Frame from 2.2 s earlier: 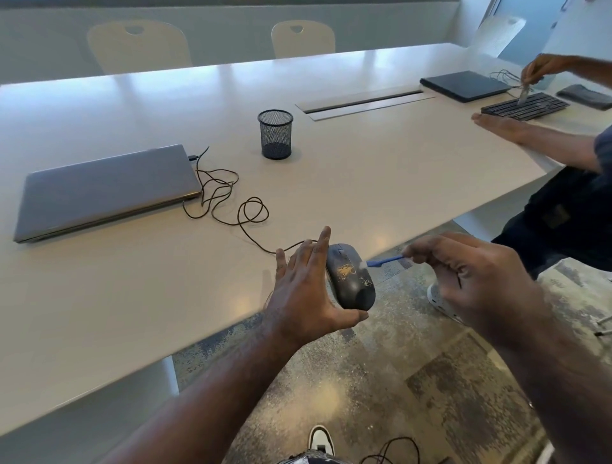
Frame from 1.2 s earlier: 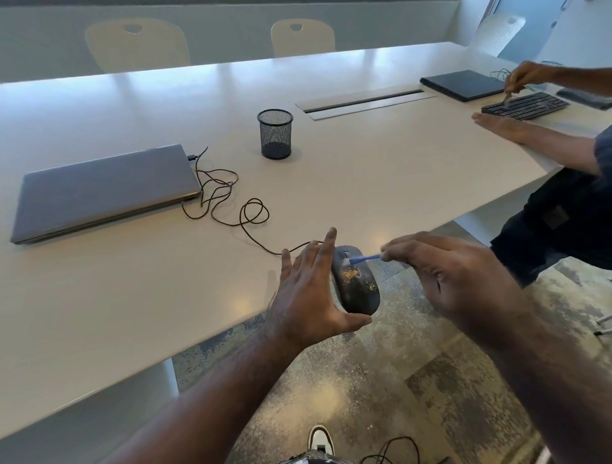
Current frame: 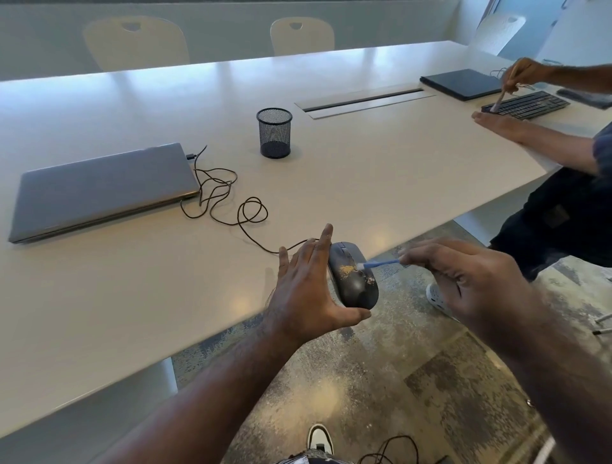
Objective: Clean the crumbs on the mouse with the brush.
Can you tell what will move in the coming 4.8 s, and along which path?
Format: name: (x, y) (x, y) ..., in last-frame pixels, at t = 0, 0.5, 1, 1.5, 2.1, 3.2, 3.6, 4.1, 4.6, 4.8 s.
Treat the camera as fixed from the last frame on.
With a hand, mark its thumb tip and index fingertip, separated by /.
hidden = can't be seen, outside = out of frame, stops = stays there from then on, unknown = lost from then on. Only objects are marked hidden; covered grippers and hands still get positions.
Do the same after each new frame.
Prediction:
small blue cleaning brush: (395, 261) (395, 276) (414, 281) (369, 265) (370, 277) (418, 267) (397, 269) (410, 264) (391, 266) (394, 251)
right hand: (428, 269)/(404, 256) (425, 282)/(402, 272) (439, 279)/(415, 269) (399, 280)/(375, 258) (400, 292)/(375, 276) (434, 263)/(421, 251) (412, 260)/(404, 245) (427, 250)/(419, 247) (421, 272)/(396, 256) (425, 260)/(400, 247)

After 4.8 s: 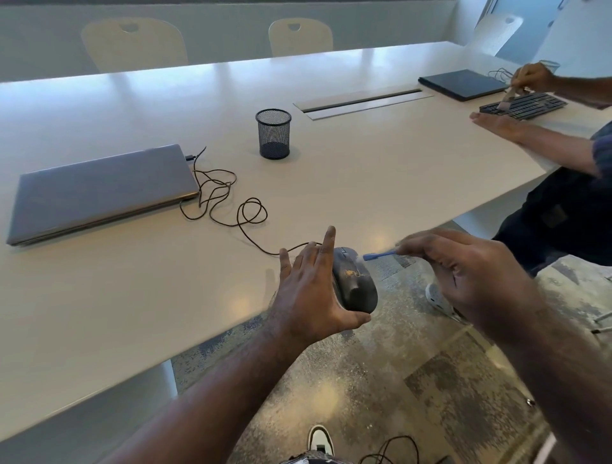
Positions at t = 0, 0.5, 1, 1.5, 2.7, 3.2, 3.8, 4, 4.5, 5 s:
black wired computer mouse: (355, 280) (357, 282) (356, 282) (354, 281) (346, 272) (354, 276) (356, 289) (362, 291) (364, 293) (362, 289)
small blue cleaning brush: (394, 252) (385, 256) (385, 269) (402, 273) (411, 282) (394, 271) (368, 278) (380, 258) (371, 257) (386, 264)
left hand: (375, 316)/(327, 221) (377, 319)/(328, 220) (376, 319)/(329, 220) (374, 318)/(326, 220) (368, 306)/(311, 216) (375, 314)/(322, 216) (375, 330)/(329, 221) (380, 332)/(336, 223) (381, 334)/(341, 225) (379, 330)/(334, 220)
right hand: (425, 260)/(400, 248) (419, 268)/(394, 258) (423, 279)/(392, 270) (430, 269)/(406, 264) (436, 275)/(418, 265) (415, 264)/(401, 250) (399, 277)/(375, 269) (407, 261)/(384, 253) (400, 264)/(376, 256) (417, 267)/(392, 260)

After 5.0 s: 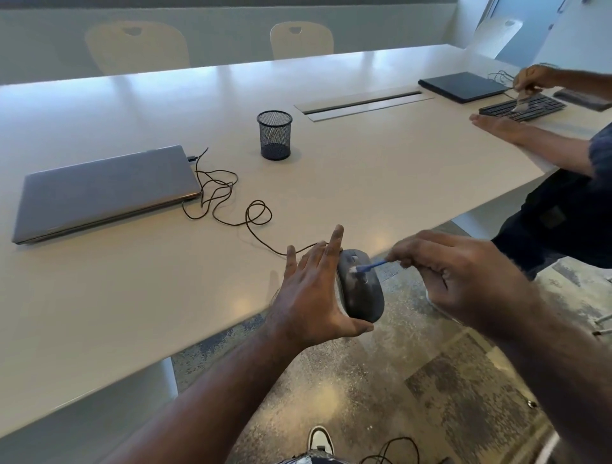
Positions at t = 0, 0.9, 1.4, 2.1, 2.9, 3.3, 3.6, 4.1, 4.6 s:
black wired computer mouse: (361, 286) (354, 283) (349, 279) (343, 271) (348, 276) stops
small blue cleaning brush: (384, 261) (400, 275) (394, 274) (408, 251) (373, 247) (372, 248) (372, 240) (391, 233) (386, 233)
left hand: (378, 327)/(334, 219) (373, 324)/(328, 220) (369, 317)/(319, 218) (359, 307)/(310, 214) (366, 317)/(321, 215) (368, 319)/(326, 215) stops
right hand: (415, 264)/(390, 257) (425, 270)/(402, 262) (425, 267)/(402, 265) (437, 249)/(418, 234) (388, 241)/(381, 232) (387, 239)/(375, 230) (391, 230)/(380, 222) (406, 226)/(394, 217) (405, 228)/(393, 220)

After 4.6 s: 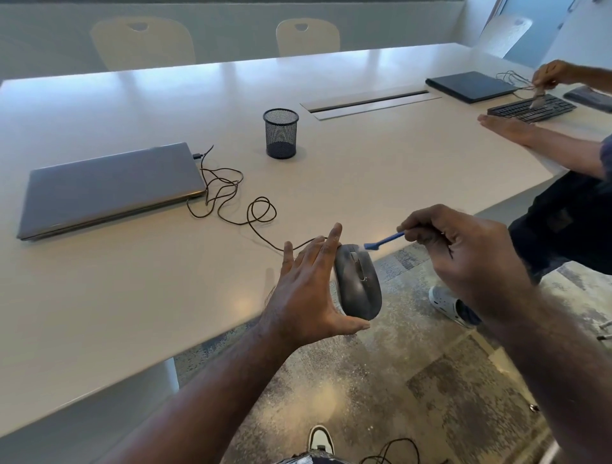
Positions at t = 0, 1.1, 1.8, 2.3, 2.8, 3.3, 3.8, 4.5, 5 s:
black wired computer mouse: (358, 281) (353, 277) (358, 283) (353, 282) (347, 277) (342, 272) (349, 271) stops
small blue cleaning brush: (396, 236) (395, 247) (371, 262) (387, 287) (397, 274) (403, 267) (400, 248) (370, 277) (368, 277)
left hand: (376, 324)/(335, 218) (370, 320)/(328, 216) (378, 324)/(332, 218) (373, 322)/(323, 218) (367, 316)/(318, 215) (361, 310)/(311, 213) (367, 309)/(315, 213) (370, 319)/(322, 215) (368, 313)/(318, 212)
right hand: (416, 231)/(404, 223) (417, 243)/(406, 235) (390, 258)/(376, 246) (407, 283)/(388, 273) (418, 270)/(403, 257) (425, 258)/(412, 250) (422, 248)/(411, 240) (390, 273)/(374, 265) (392, 275)/(377, 267)

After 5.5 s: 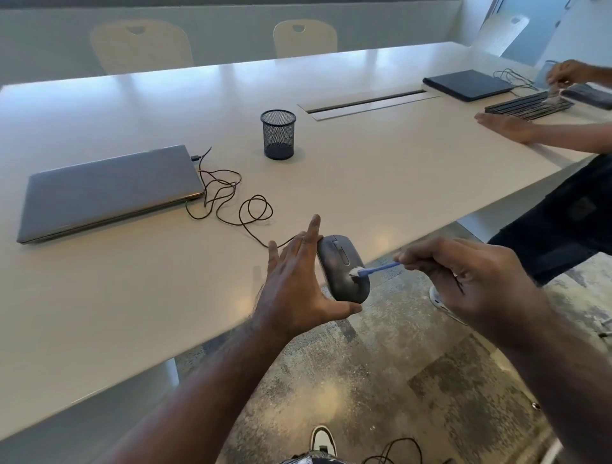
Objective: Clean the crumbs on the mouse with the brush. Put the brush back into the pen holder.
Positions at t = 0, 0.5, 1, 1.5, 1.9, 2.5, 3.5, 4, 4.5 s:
black wired computer mouse: (344, 270) (357, 278) (354, 278) (357, 278) (353, 278) (328, 260) (293, 233) (289, 235) (286, 235)
small blue cleaning brush: (389, 266) (371, 240) (380, 229) (378, 242) (377, 249) (410, 234) (309, 200) (301, 204) (297, 205)
left hand: (364, 307)/(312, 210) (374, 319)/(327, 212) (373, 319)/(329, 213) (375, 319)/(330, 214) (373, 318)/(326, 215) (347, 296)/(296, 203) (313, 260)/(260, 189) (305, 258)/(254, 193) (302, 256)/(252, 194)
right hand: (416, 266)/(402, 255) (383, 230)/(381, 217) (395, 224)/(388, 215) (400, 244)/(388, 233) (402, 248)/(386, 238) (439, 229)/(437, 224) (329, 208)/(323, 209) (320, 209)/(315, 210) (315, 209)/(311, 210)

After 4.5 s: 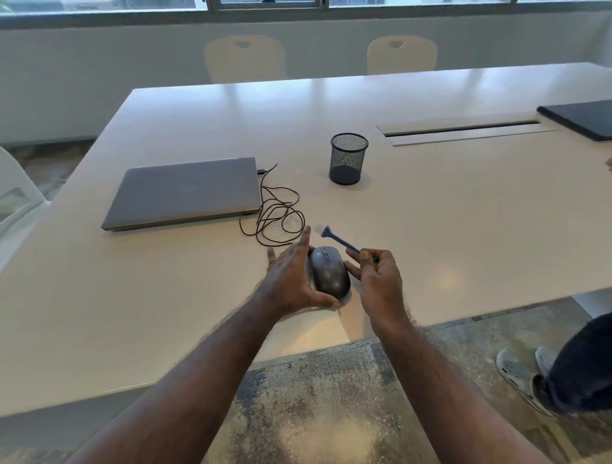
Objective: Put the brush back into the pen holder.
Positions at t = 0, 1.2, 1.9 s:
small blue cleaning brush: (346, 244) (387, 136) (351, 145)
left hand: (340, 301)/(302, 222) (252, 260)/(238, 235) (253, 263)/(236, 236)
right hand: (366, 253)/(361, 252) (406, 132)/(416, 133) (367, 137)/(362, 139)

